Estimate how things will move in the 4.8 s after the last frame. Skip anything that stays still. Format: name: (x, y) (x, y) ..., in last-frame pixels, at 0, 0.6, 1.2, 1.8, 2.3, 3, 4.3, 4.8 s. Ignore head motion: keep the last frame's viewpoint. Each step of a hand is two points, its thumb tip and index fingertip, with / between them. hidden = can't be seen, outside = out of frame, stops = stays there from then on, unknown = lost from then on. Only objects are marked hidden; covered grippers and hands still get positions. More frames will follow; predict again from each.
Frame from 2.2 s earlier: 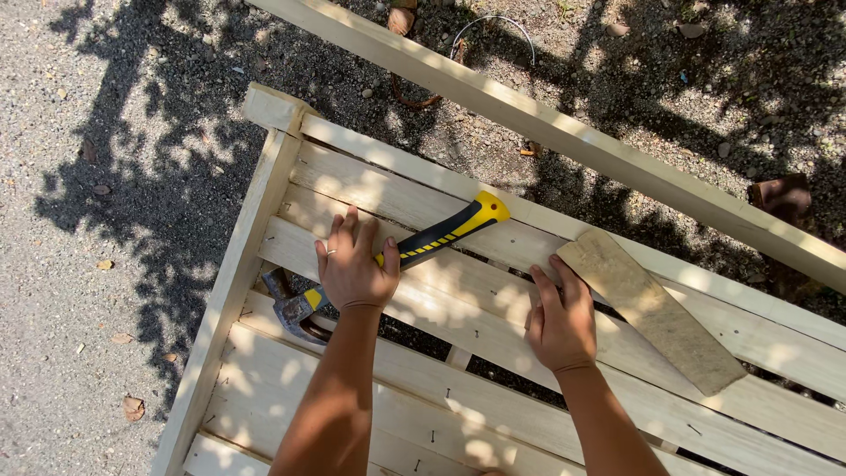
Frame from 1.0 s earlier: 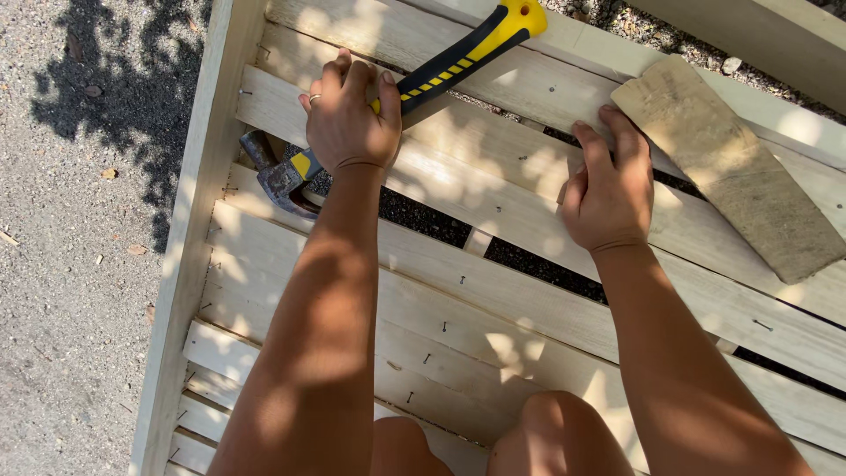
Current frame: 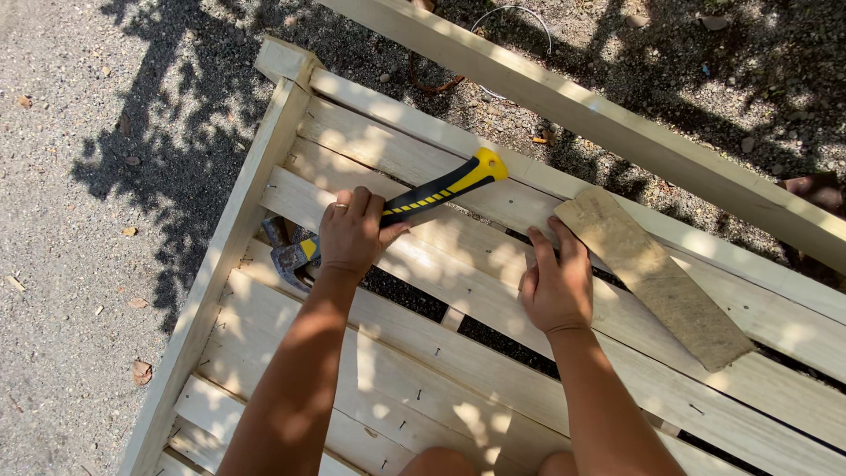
claw hammer with yellow and black handle: (386, 216) (324, 314) (273, 344) (244, 390) (243, 394) (243, 394) (605, 184) (564, 206)
wooden wedge block: (653, 278) (653, 278) (601, 233) (554, 261) (515, 287) (331, 291) (385, 227) (412, 222)
left hand: (416, 225)/(381, 202) (353, 308)/(327, 310) (304, 336)/(276, 334) (326, 300)/(285, 310) (397, 206)/(387, 202) (370, 300)/(357, 286) (372, 199)/(425, 206) (387, 205)/(434, 206)
right hand: (535, 263)/(530, 225) (567, 282)/(578, 250) (580, 251)/(619, 191) (577, 219)/(551, 188) (529, 233)/(513, 218) (369, 210)/(355, 221) (570, 209)/(583, 187) (581, 214)/(554, 239)

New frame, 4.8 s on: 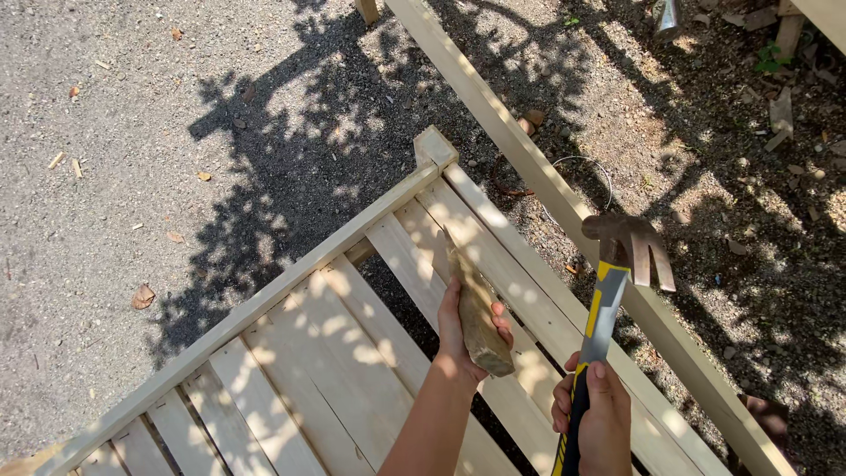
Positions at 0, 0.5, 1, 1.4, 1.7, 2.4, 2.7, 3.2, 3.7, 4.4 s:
claw hammer with yellow and black handle: (594, 350) (627, 361) (614, 348) (700, 365) (597, 369) (580, 354) (576, 357) (562, 357) (576, 374) (487, 454)
wooden wedge block: (477, 307) (456, 305) (499, 271) (494, 249) (480, 243) (483, 242) (488, 242) (473, 239) (474, 243) (478, 250)
left hand: (452, 277)/(486, 294) (437, 284)/(477, 302) (459, 243)/(507, 246) (459, 226)/(513, 234) (448, 220)/(509, 228) (445, 234)/(514, 235) (444, 232)/(509, 238) (437, 226)/(499, 221) (434, 224)/(489, 237) (429, 226)/(462, 242)
right hand: (600, 360)/(569, 366) (608, 372)/(603, 368) (601, 384)/(601, 376) (681, 378)/(653, 377) (587, 400)/(605, 376) (563, 377)/(589, 352) (559, 369)/(574, 368) (548, 368)/(568, 343) (554, 375)/(558, 380) (461, 469)/(478, 436)

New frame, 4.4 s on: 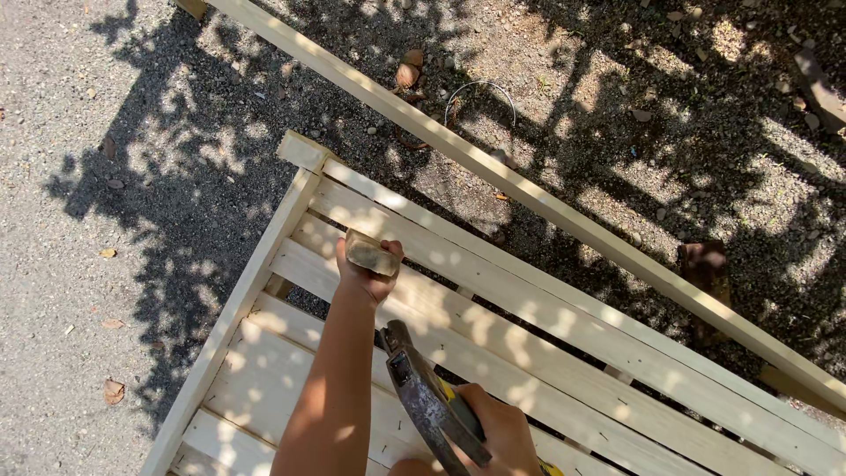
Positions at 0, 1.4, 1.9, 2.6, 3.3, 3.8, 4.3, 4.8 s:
claw hammer with yellow and black handle: (463, 413) (519, 344) (386, 260) (369, 252) (379, 257) (386, 263) (401, 272) (395, 274)
wooden wedge block: (370, 254) (353, 254) stops
left hand: (341, 225)/(380, 226) (334, 259)/(320, 264) (257, 269)/(234, 255) (273, 256)/(244, 237) (285, 216)/(255, 197) (292, 232)/(258, 199) (288, 223)/(260, 196) (286, 221)/(259, 195)
right hand: (444, 436)/(451, 400) (499, 356)/(505, 335) (378, 274)/(391, 258) (363, 263)/(379, 259) (370, 269)/(386, 265) (374, 272)/(392, 273) (385, 284)/(401, 273) (376, 281)/(390, 269)

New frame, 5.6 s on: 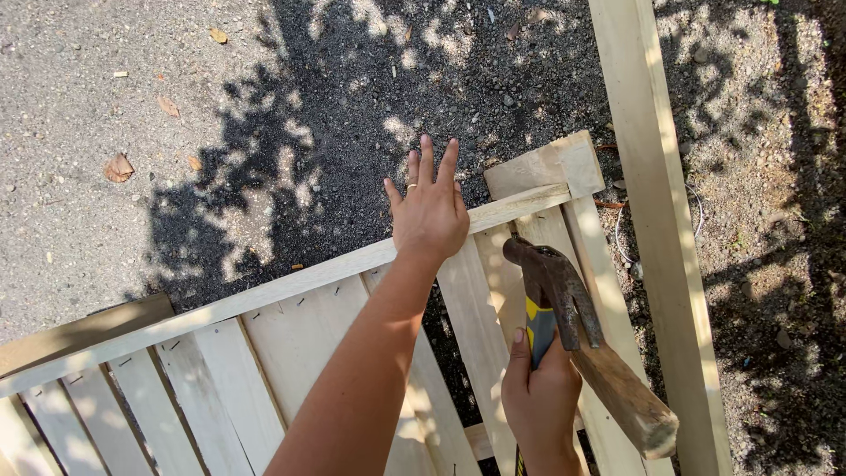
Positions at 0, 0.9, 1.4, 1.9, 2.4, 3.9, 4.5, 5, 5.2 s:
claw hammer with yellow and black handle: (541, 337) (523, 315) (534, 321) (529, 321) (553, 398) outside (529, 474) outside outside
wooden wedge block: (619, 389) (619, 389) (619, 389) (619, 389) (619, 389) (634, 426) outside outside outside
left hand: (453, 185)/(452, 140) (454, 188)/(454, 148) (449, 186)/(450, 151) (449, 188)/(450, 153) (494, 210)/(469, 180) (537, 351)/(581, 340) (533, 348)/(553, 300) (558, 362)/(576, 318) (595, 463)/(610, 420)
right hand: (517, 331)/(531, 326) (509, 318)/(521, 344) (518, 322)/(529, 337) (510, 316)/(521, 309) (540, 398)/(561, 390) outside (528, 450)/(530, 449) (525, 464)/(529, 467) outside

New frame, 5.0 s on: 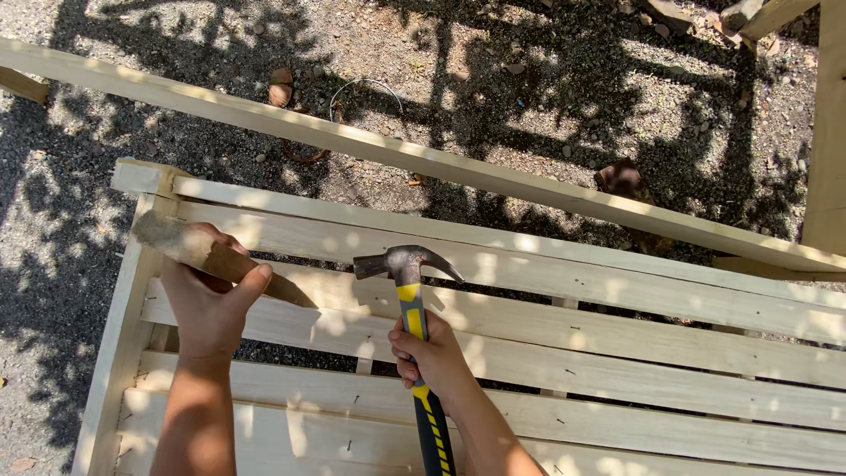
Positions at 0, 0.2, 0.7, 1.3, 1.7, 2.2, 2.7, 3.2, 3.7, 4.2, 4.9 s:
claw hammer with yellow and black handle: (418, 346) (498, 342) (688, 379) (690, 380) (683, 382) outside (768, 331) (467, 254) (527, 192) (522, 193) (416, 226)
wooden wedge block: (218, 258) (357, 275) (521, 292) (523, 304) (572, 318) (623, 300) (528, 261) (292, 228) (291, 195) (295, 220) (281, 257)
pale wooden slat: (476, 358) (476, 358) (476, 358) (476, 358) (476, 358) (476, 358) (476, 358) (476, 358) (366, 341) (361, 343) (349, 352)
left hand: (268, 270)/(225, 240) (384, 282)/(351, 253) (556, 302)/(518, 268) (560, 322)/(532, 293) (595, 338)/(564, 313) (639, 316)/(604, 292) (561, 277)/(525, 257) (355, 214)/(312, 184) (350, 164)/(292, 139) (343, 212)/(314, 198) (336, 252)/(301, 226)
right hand: (391, 336)/(400, 333) (471, 332)/(479, 334) (656, 363)/(660, 362) (663, 355)/(658, 349) (659, 357)/(656, 357) outside/(830, 394) (715, 337)/(720, 324) (440, 267)/(444, 255) (502, 212)/(507, 202) (493, 205)/(499, 198) (390, 231)/(413, 245)

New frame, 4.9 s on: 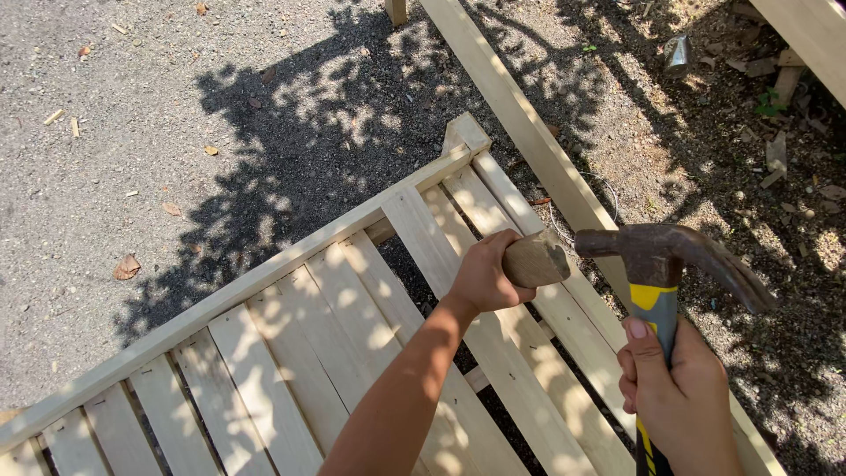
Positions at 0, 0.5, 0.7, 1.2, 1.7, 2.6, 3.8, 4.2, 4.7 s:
claw hammer with yellow and black handle: (652, 337) (626, 366) (597, 353) (573, 300) (561, 306) (618, 250) (571, 257) (525, 282) (520, 329)
wooden wedge block: (524, 262) (517, 272) (512, 271) (505, 272) (503, 282) (525, 254) (502, 254) (476, 263) (466, 314)
pale wooden slat: (509, 370) (504, 376) (500, 378) (500, 378) (491, 381) (434, 299) (462, 353) (455, 360) (429, 351)
left hand: (532, 288)/(523, 247) (519, 298)/(514, 257) (515, 300)/(511, 260) (484, 269)/(498, 247) (474, 231)/(478, 199) (437, 238)/(454, 225) (449, 231)/(458, 208) (446, 242)/(448, 205) (449, 250)/(452, 214)
right hand: (630, 321)/(626, 344) (609, 353)/(605, 366) (572, 338)/(576, 356) (536, 279)/(562, 274) (524, 294)/(540, 281) (578, 243)/(592, 239) (529, 259)/(549, 244) (483, 281)/(504, 262) (464, 335)/(488, 310)

